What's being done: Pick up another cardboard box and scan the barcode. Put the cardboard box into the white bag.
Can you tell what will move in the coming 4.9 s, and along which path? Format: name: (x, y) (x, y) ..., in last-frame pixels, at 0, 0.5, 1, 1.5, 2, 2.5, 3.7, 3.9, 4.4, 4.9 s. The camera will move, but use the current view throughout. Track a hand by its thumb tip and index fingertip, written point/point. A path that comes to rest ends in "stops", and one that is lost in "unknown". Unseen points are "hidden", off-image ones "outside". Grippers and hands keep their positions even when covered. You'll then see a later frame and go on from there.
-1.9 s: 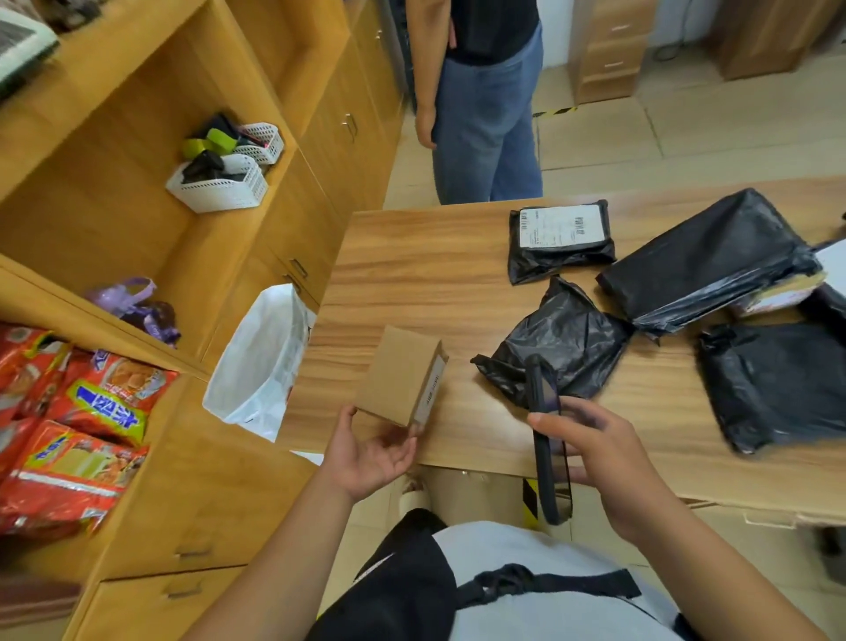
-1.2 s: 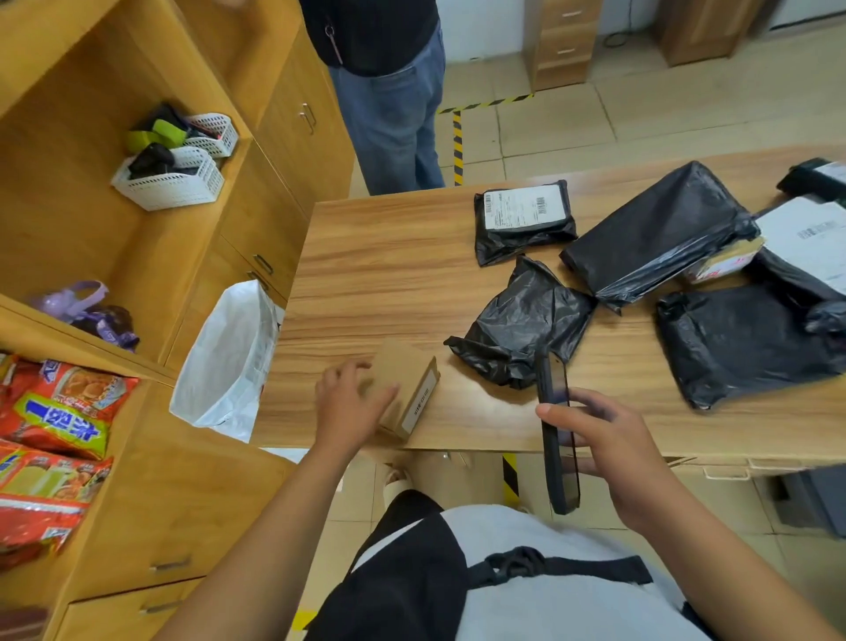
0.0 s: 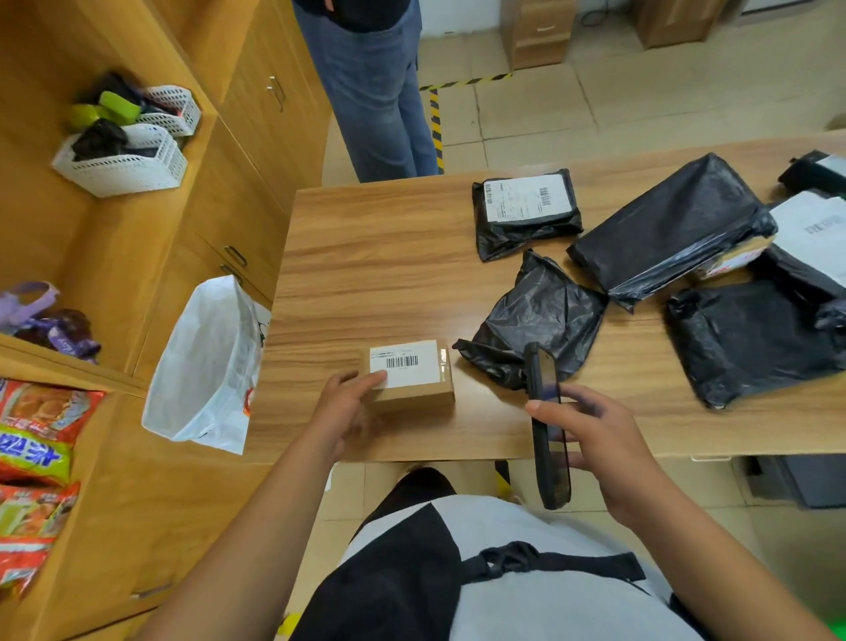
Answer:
black handheld barcode scanner: (547, 427) (497, 384) (452, 380) (448, 394) (420, 379) (293, 351) (359, 340) (414, 347) (621, 415) (677, 415)
small cardboard box with barcode label: (410, 374) (408, 371) (405, 366) (400, 364) (390, 357) (209, 318) hidden hidden hidden hidden
crumpled black plastic package: (539, 321) (539, 321) (539, 321) (539, 321) (539, 321) (539, 321) (539, 321) (539, 321) (537, 330) (526, 333)
left hand: (384, 372)/(365, 372) (382, 366)/(373, 353) (383, 364)/(376, 349) (382, 361)/(371, 345) (372, 394)/(374, 333) (215, 340)/(178, 320) (265, 313)/(271, 303) (361, 309)/(367, 299) (492, 339)/(481, 353) (476, 350)/(471, 359)
right hand: (524, 405)/(542, 381) (450, 377)/(487, 361) (408, 387)/(451, 370) (394, 388)/(455, 382) (374, 377)/(428, 375) (270, 350)/(286, 323) (332, 319)/(360, 316) (399, 323)/(411, 313) (616, 385)/(610, 389) (669, 382)/(656, 383)

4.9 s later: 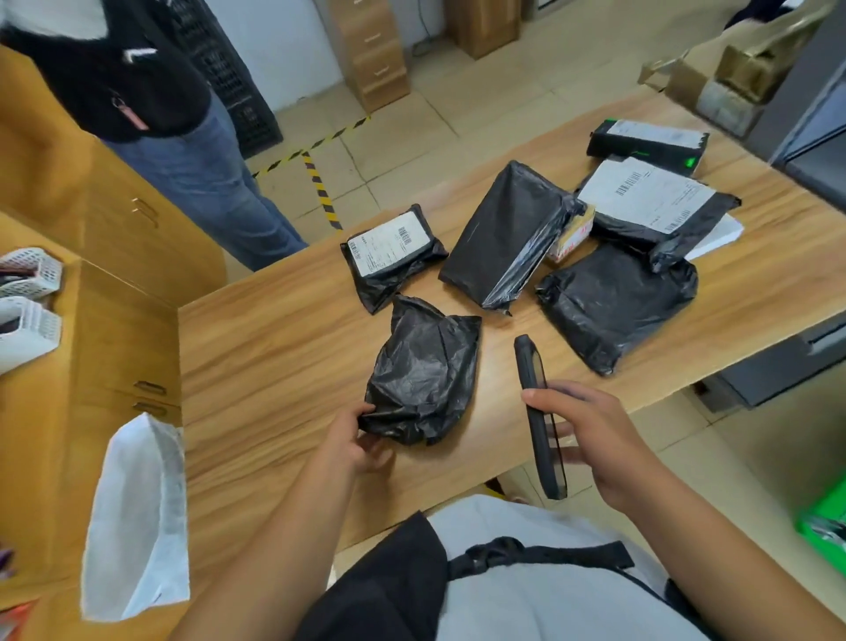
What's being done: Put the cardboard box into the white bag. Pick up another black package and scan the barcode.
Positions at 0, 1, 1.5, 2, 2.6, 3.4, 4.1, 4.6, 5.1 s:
black handheld barcode scanner: (541, 416) (494, 432) (545, 427) (562, 420) (505, 424) (434, 462) (426, 484) (464, 435) (478, 408)
crumpled black plastic package: (423, 371) (382, 414) (382, 402) (382, 411) (380, 414) (381, 410) (380, 413) (374, 414) (383, 407)
left hand: (382, 408)/(383, 417) (380, 451)/(358, 431) (405, 429)/(340, 391) (364, 439)/(369, 369) (388, 425)/(351, 389) (392, 454)/(376, 385) (380, 460)/(380, 387) (400, 450)/(366, 396) (417, 458)/(362, 395)
right hand: (520, 391)/(518, 392) (468, 420)/(467, 418) (520, 409)/(520, 399) (539, 404)/(538, 394) (478, 409)/(491, 394) (386, 484)/(428, 447) (371, 494)/(436, 474) (439, 427)/(457, 411) (450, 393)/(465, 379)

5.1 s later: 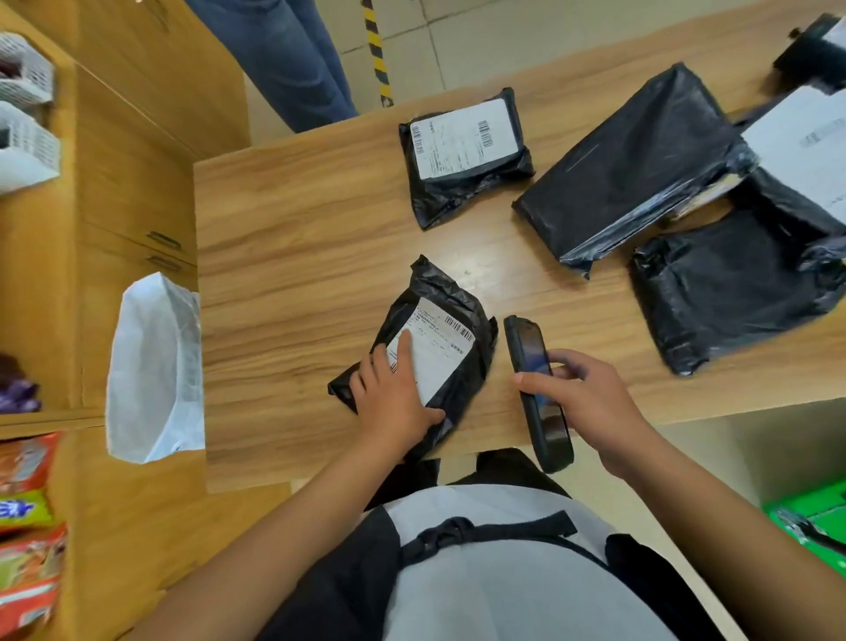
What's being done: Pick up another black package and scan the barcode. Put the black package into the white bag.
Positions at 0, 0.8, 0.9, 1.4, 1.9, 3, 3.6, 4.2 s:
black handheld barcode scanner: (538, 394) (401, 355) (369, 354) (237, 374) (219, 385) (501, 358) (533, 329) (417, 349)
crumpled black plastic package: (423, 354) (301, 336) (261, 332) (101, 371) (135, 371) hidden hidden hidden
small flat black package: (465, 153) (465, 153) (465, 153) (465, 153) (465, 153) (462, 155) (420, 228) (326, 372)
left hand: (445, 408)/(399, 330) (325, 373)/(270, 322) (285, 367)/(229, 325) (134, 390)/(77, 376) (146, 376)/(94, 368) (425, 210)/(411, 220) (382, 293)/(381, 286) (249, 369)/(231, 357)
right hand: (512, 373)/(526, 351) (368, 342)/(397, 308) (334, 344)/(366, 309) (202, 372)/(247, 330) (189, 380)/(231, 341) (481, 335)/(512, 322) (514, 307)/(530, 293) (392, 341)/(403, 325)

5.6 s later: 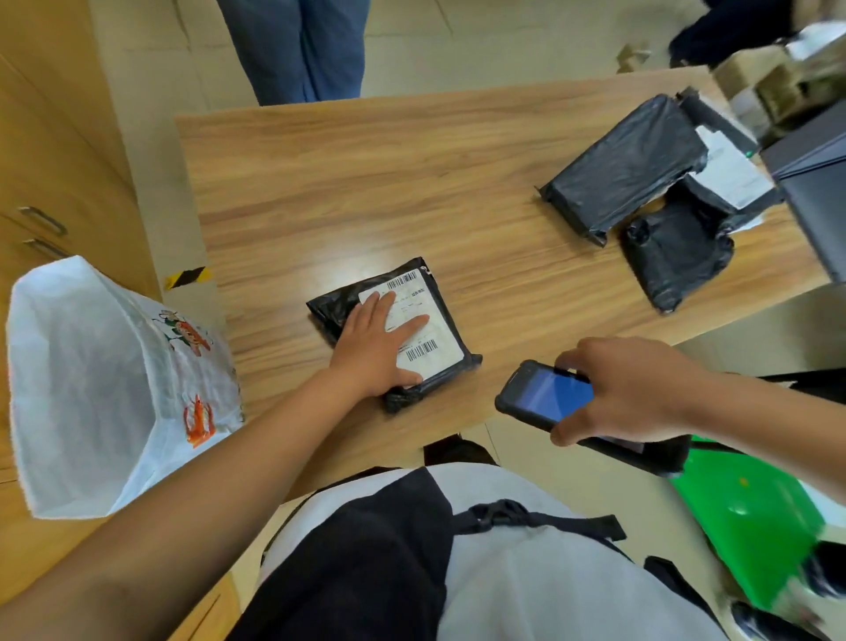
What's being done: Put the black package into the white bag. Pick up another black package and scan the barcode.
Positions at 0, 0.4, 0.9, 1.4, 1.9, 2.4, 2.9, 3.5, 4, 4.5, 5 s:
black handheld barcode scanner: (591, 418) (581, 412) (597, 402) (590, 353) (587, 325) (534, 344) (394, 368) (372, 392) (372, 389) (519, 338) (688, 286)
small flat black package: (400, 330) (399, 330) (399, 335) (403, 331) (394, 332) (319, 363) (77, 380) (112, 387) (135, 398) (135, 398) hidden
left hand: (420, 375)/(423, 310) (420, 376)/(422, 309) (406, 382)/(424, 319) (424, 372)/(381, 320) (428, 382)/(367, 323) (375, 408)/(291, 369) (139, 424)/(20, 406) (144, 413)/(57, 402) (203, 397)/(159, 383) (337, 320)/(312, 289) (559, 290)/(542, 264)
right hand: (544, 437)/(558, 386) (528, 423)/(549, 380) (551, 418)/(566, 383) (561, 352)/(572, 322) (574, 317)/(561, 297) (517, 341)/(500, 314) (364, 374)/(364, 332) (341, 402)/(360, 345) (336, 393)/(356, 333) (500, 325)/(505, 295) (676, 268)/(675, 256)

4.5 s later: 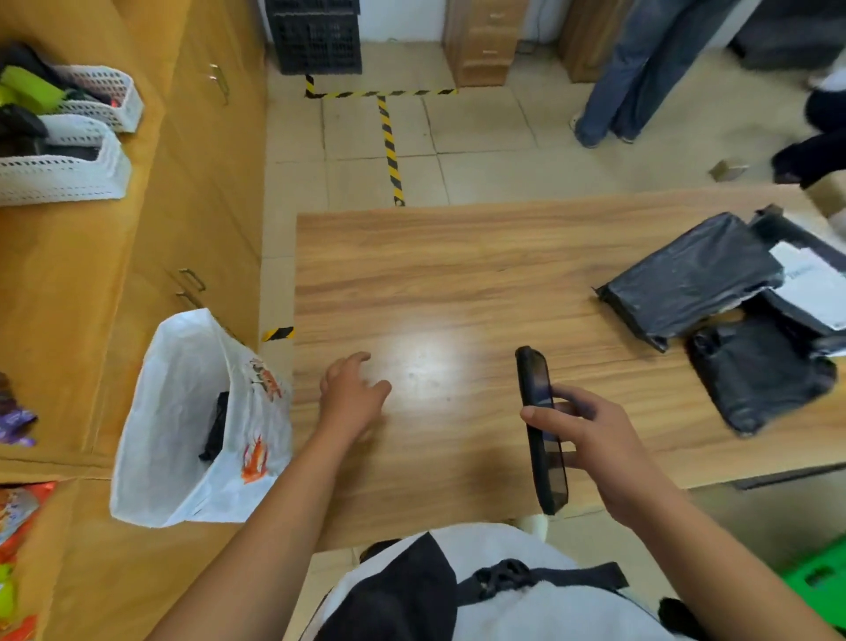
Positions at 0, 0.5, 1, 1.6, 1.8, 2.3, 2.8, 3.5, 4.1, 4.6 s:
black handheld barcode scanner: (542, 430) (746, 406) outside outside outside (783, 404) (763, 418) (724, 434) (764, 480) (786, 519)
large boxy black package: (690, 279) (690, 279) (689, 289) (671, 293) (671, 285) (578, 346) (572, 363) (578, 385) (595, 387) (603, 387)
left hand: (382, 386)/(368, 356) (603, 390)/(588, 361) (767, 287)/(745, 217) (758, 276)/(738, 211) (740, 274)/(722, 204) (599, 416)/(561, 334) (610, 418)/(536, 352) (600, 408)/(572, 354) (591, 378)/(562, 335) (591, 377)/(563, 335)
right hand: (520, 413)/(534, 385) (729, 385)/(730, 372) outside outside outside (777, 387)/(758, 376) (761, 398)/(736, 383) (720, 409)/(703, 400) (723, 461)/(738, 430) (725, 505)/(767, 499)

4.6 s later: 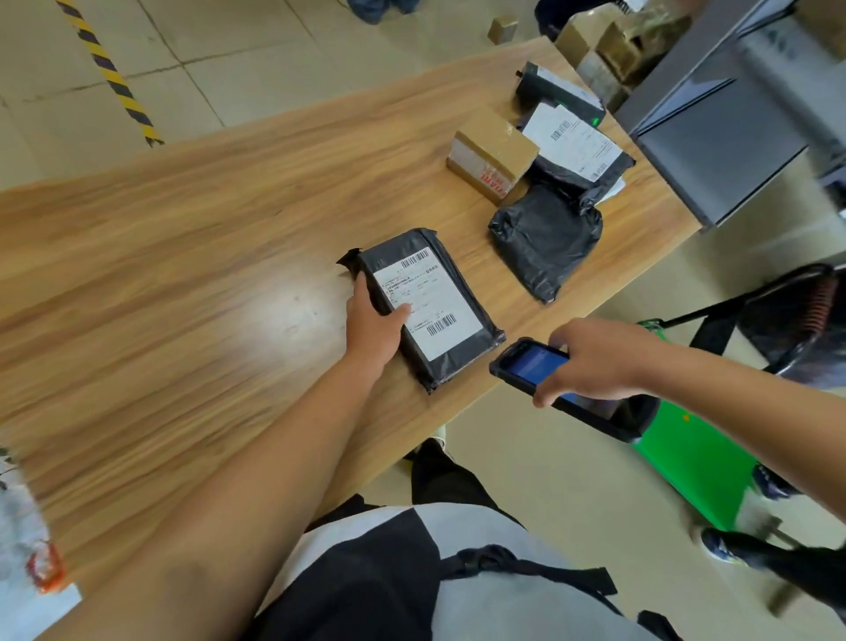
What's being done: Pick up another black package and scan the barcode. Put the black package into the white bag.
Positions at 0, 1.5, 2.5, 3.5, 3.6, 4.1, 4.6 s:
black handheld barcode scanner: (574, 390) (539, 316) (238, 446) (172, 540) (187, 548) (188, 550) (175, 545)
large boxy black package: (427, 305) (450, 311) outside outside outside outside outside
left hand: (405, 306)/(367, 271) (457, 375)/(402, 316) (81, 519)/outside outside outside (63, 583)/(72, 554) (33, 628)/(28, 588)
right hand: (528, 400)/(559, 374) (521, 304)/(515, 305) (195, 451)/(204, 411) (116, 555)/(173, 483) (135, 558)/(184, 493) (137, 563)/(181, 500) (112, 563)/(172, 484)

